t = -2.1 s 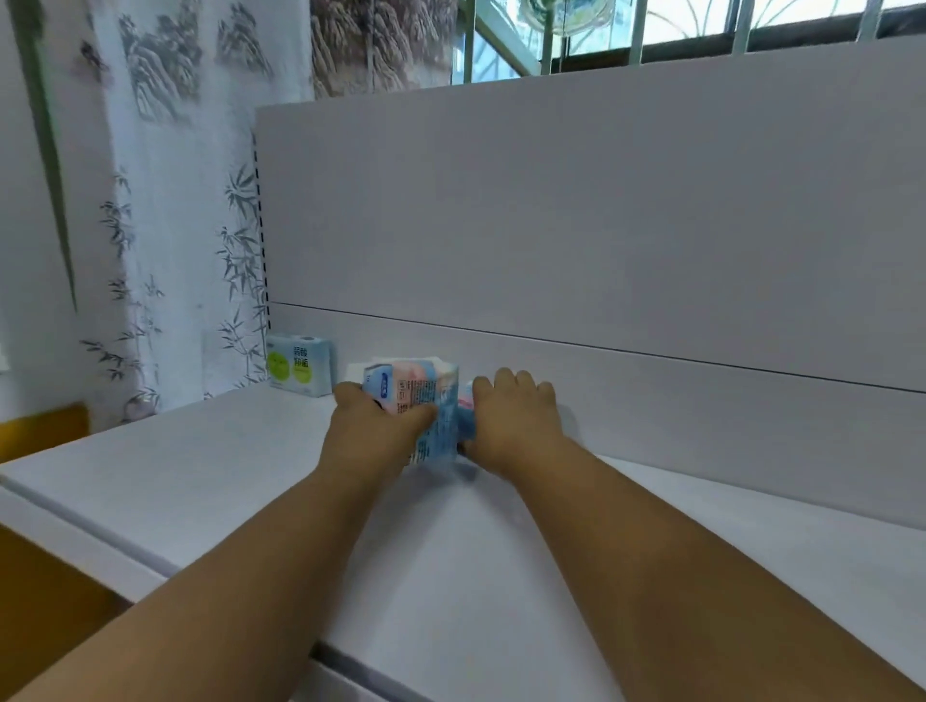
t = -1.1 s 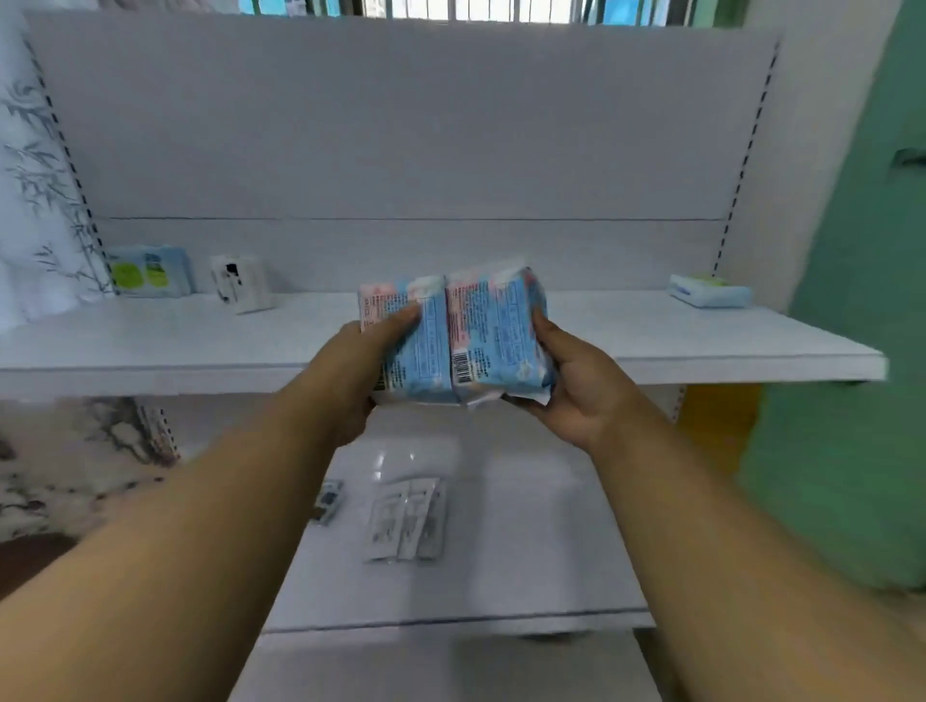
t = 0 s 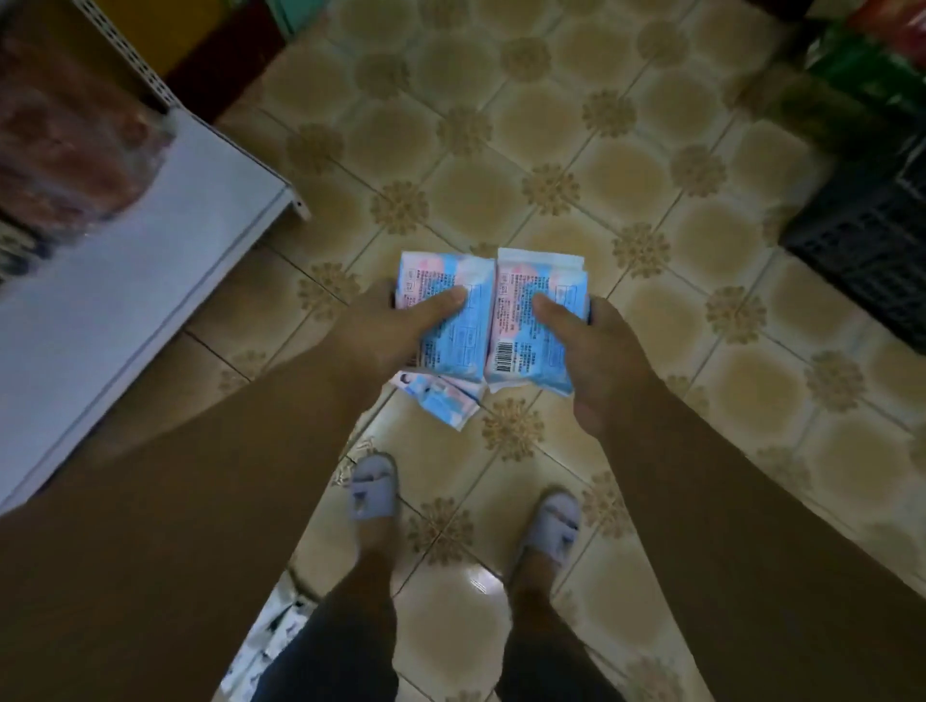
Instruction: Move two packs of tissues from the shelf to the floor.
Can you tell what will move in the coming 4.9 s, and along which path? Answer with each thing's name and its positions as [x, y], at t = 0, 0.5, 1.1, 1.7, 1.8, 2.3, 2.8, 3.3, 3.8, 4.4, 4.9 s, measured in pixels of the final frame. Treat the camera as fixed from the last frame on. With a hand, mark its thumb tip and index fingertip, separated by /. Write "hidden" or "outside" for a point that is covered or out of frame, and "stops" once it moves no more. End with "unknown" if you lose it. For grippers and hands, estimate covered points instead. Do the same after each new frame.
pink and blue tissue pack: [446, 316] [501, 410] [521, 406] hidden hidden hidden hidden hidden hidden hidden hidden
pink and blue tissue pack: [537, 321] [533, 427] [533, 426] hidden hidden hidden hidden hidden hidden hidden hidden
left hand: [466, 292]/[450, 293] [498, 409]/[486, 396] [520, 413]/[517, 390] unknown
right hand: [527, 296]/[537, 297] [533, 417]/[534, 426] [537, 413]/[550, 393] unknown

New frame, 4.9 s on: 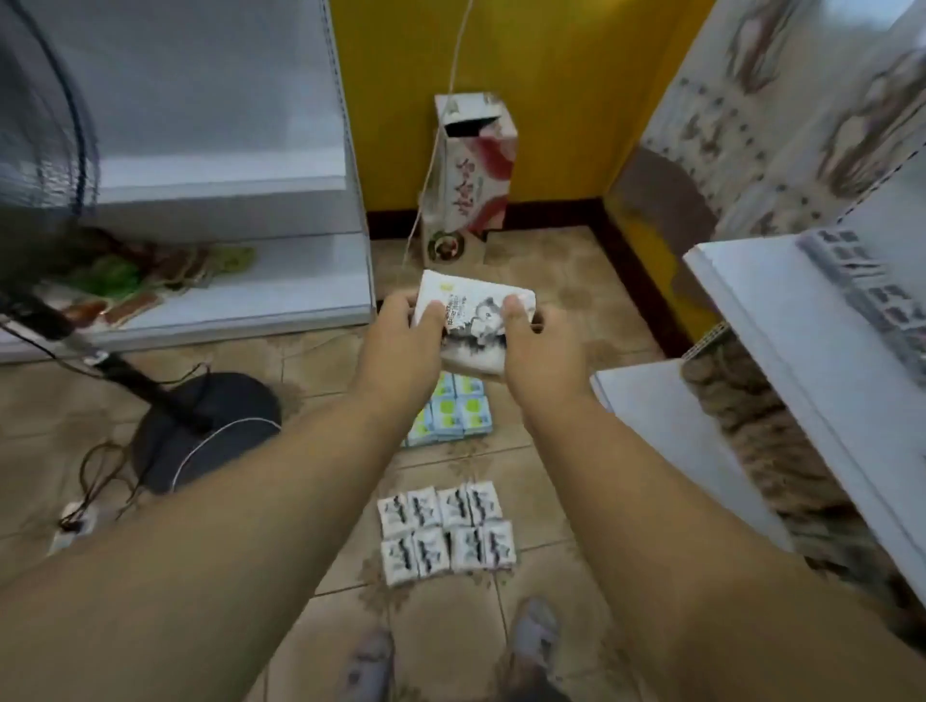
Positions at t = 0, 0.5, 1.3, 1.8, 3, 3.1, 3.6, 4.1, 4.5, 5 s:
white tissue pack with cat print: [473, 320] [437, 515] [410, 532] stops
left hand: [433, 293]/[436, 294] [422, 514]/[420, 504] [418, 496]/[421, 478] [835, 153]/[894, 109] outside outside unknown
right hand: [513, 286]/[508, 326] [445, 496]/[459, 496] [445, 479]/[448, 462] outside outside outside unknown

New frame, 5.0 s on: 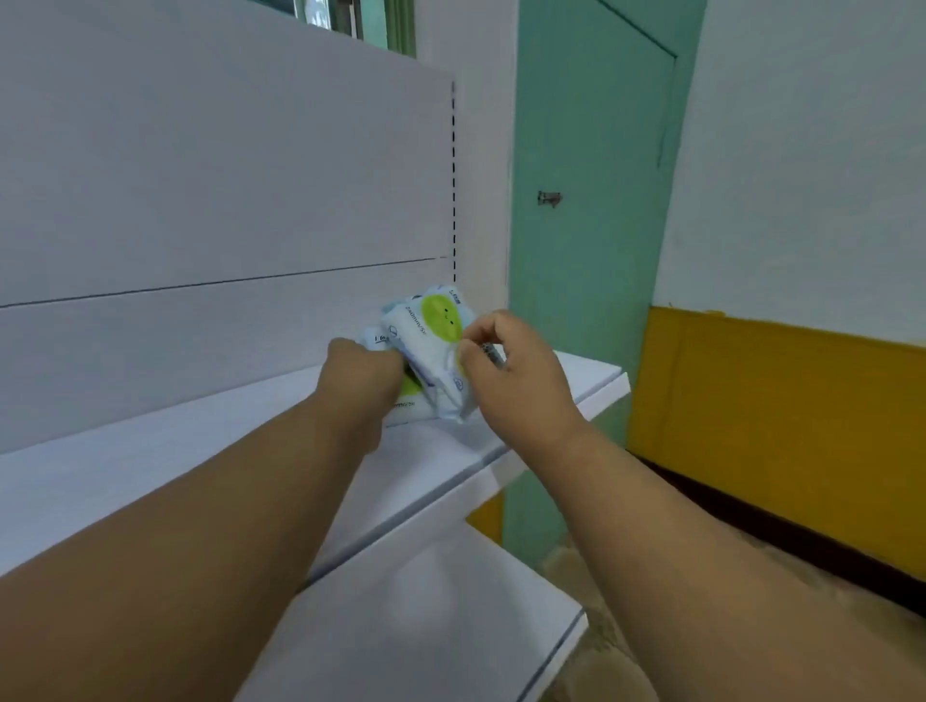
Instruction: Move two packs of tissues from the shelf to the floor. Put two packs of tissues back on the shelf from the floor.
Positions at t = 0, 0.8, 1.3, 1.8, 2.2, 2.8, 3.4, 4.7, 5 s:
blue tissue pack with green circles: [396, 379] outside hidden hidden hidden hidden hidden hidden hidden
blue tissue pack with green circles: [438, 344] outside hidden hidden hidden hidden hidden hidden hidden
left hand: [397, 352]/[376, 351] outside unknown
right hand: [462, 347]/[460, 347] outside unknown

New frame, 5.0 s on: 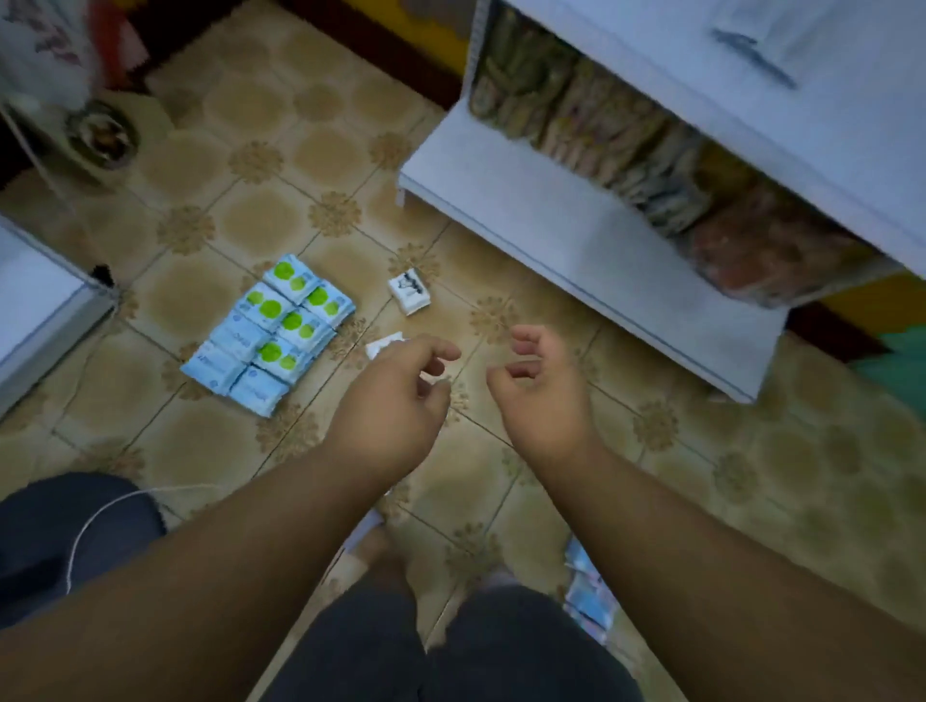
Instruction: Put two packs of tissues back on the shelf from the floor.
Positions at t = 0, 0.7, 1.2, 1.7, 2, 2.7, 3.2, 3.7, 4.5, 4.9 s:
pink and blue tissue pack: hidden [726, 627] [616, 571] [600, 561] [613, 566] [792, 653] hidden hidden hidden hidden
pink and blue tissue pack: hidden [744, 632] [638, 585] [627, 568] [636, 575] outside hidden hidden hidden hidden
left hand: [443, 378]/[462, 354] [714, 597]/[730, 592] [607, 572]/[606, 561] [595, 562]/[596, 561] [620, 567]/[597, 548] [799, 630]/[764, 614] unknown
right hand: [487, 361]/[506, 329] [735, 623]/[757, 620] [618, 600]/[633, 601] [624, 580]/[627, 584] [622, 583]/[646, 594] [797, 699]/[813, 700] unknown

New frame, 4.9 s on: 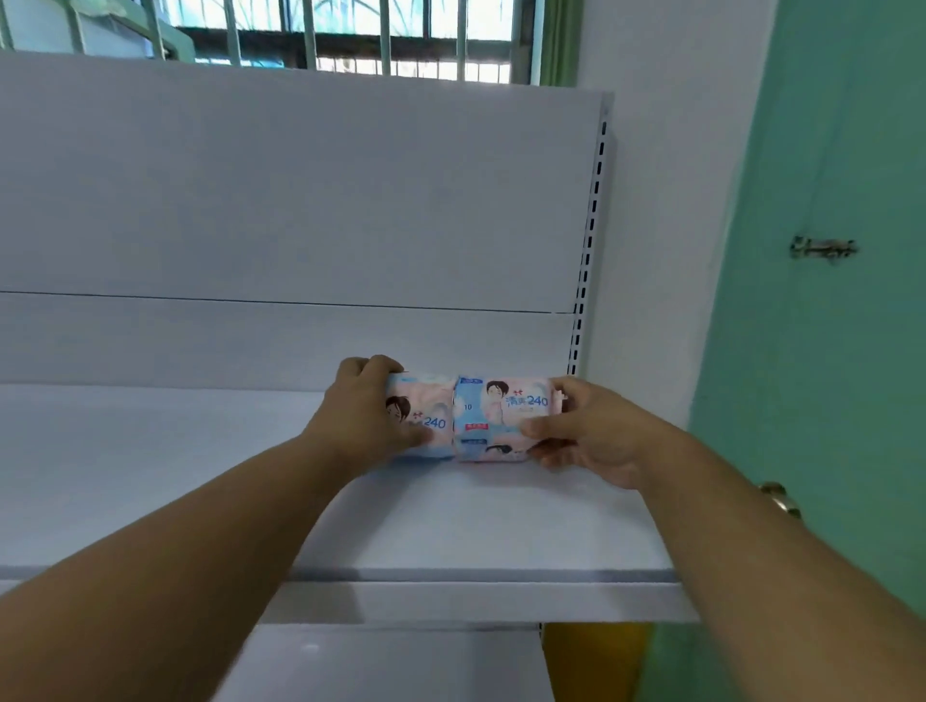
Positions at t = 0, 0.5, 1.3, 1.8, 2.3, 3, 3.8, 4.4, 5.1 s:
pink and blue tissue pack: [417, 417] [447, 406] [467, 387] [458, 376] [452, 363] stops
pink and blue tissue pack: [506, 418] [519, 412] [521, 389] [497, 370] [520, 363] stops
left hand: [430, 429]/[402, 366] [449, 403]/[440, 354] [450, 372]/[446, 343] [480, 402]/[460, 349] outside unknown
right hand: [518, 429]/[524, 406] [507, 416]/[532, 370] [506, 385]/[534, 358] [497, 399]/[515, 342] outside unknown

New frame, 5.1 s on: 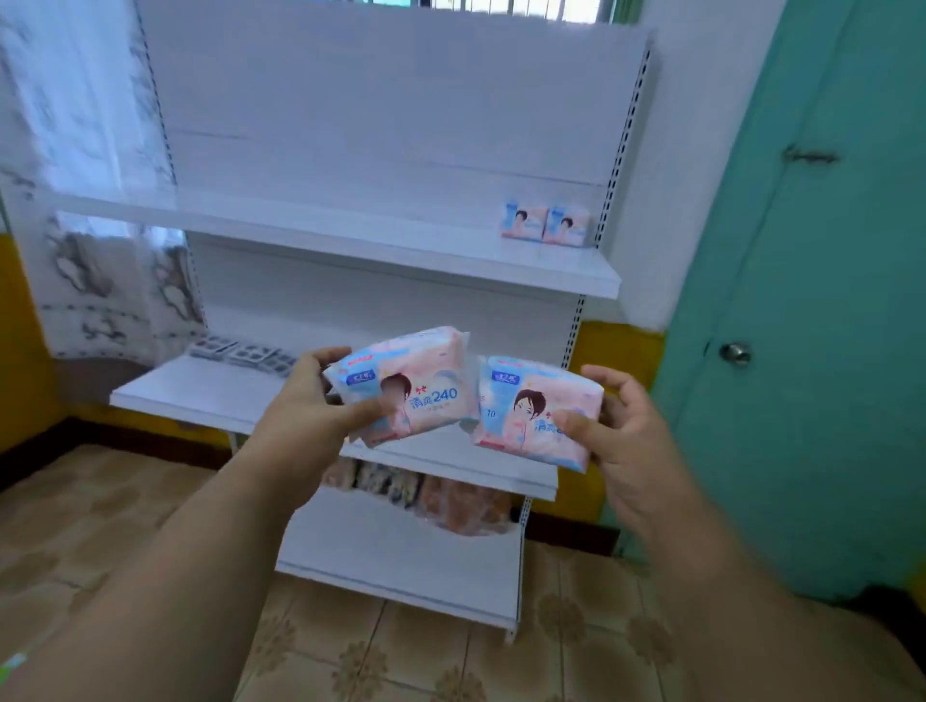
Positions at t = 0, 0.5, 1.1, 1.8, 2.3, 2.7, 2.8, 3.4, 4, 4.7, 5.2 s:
pink and blue tissue pack: [404, 385] [481, 234] [523, 222] [531, 215] [522, 218] [522, 218] hidden hidden hidden hidden hidden
pink and blue tissue pack: [537, 412] [562, 257] [573, 227] [568, 218] [569, 224] [569, 224] hidden hidden hidden hidden hidden
left hand: [399, 407]/[359, 356] [474, 233]/[461, 205] [524, 217]/[506, 205] [529, 222]/[514, 186] [496, 267]/[492, 219] [435, 565]/[429, 499] [438, 685]/[435, 607] outside outside outside outside
right hand: [554, 421]/[579, 377] [567, 254]/[593, 242] [571, 226]/[591, 208] [570, 223]/[589, 204] [509, 252]/[536, 214] [466, 527]/[488, 474] [469, 647]/[493, 583] outside outside outside outside

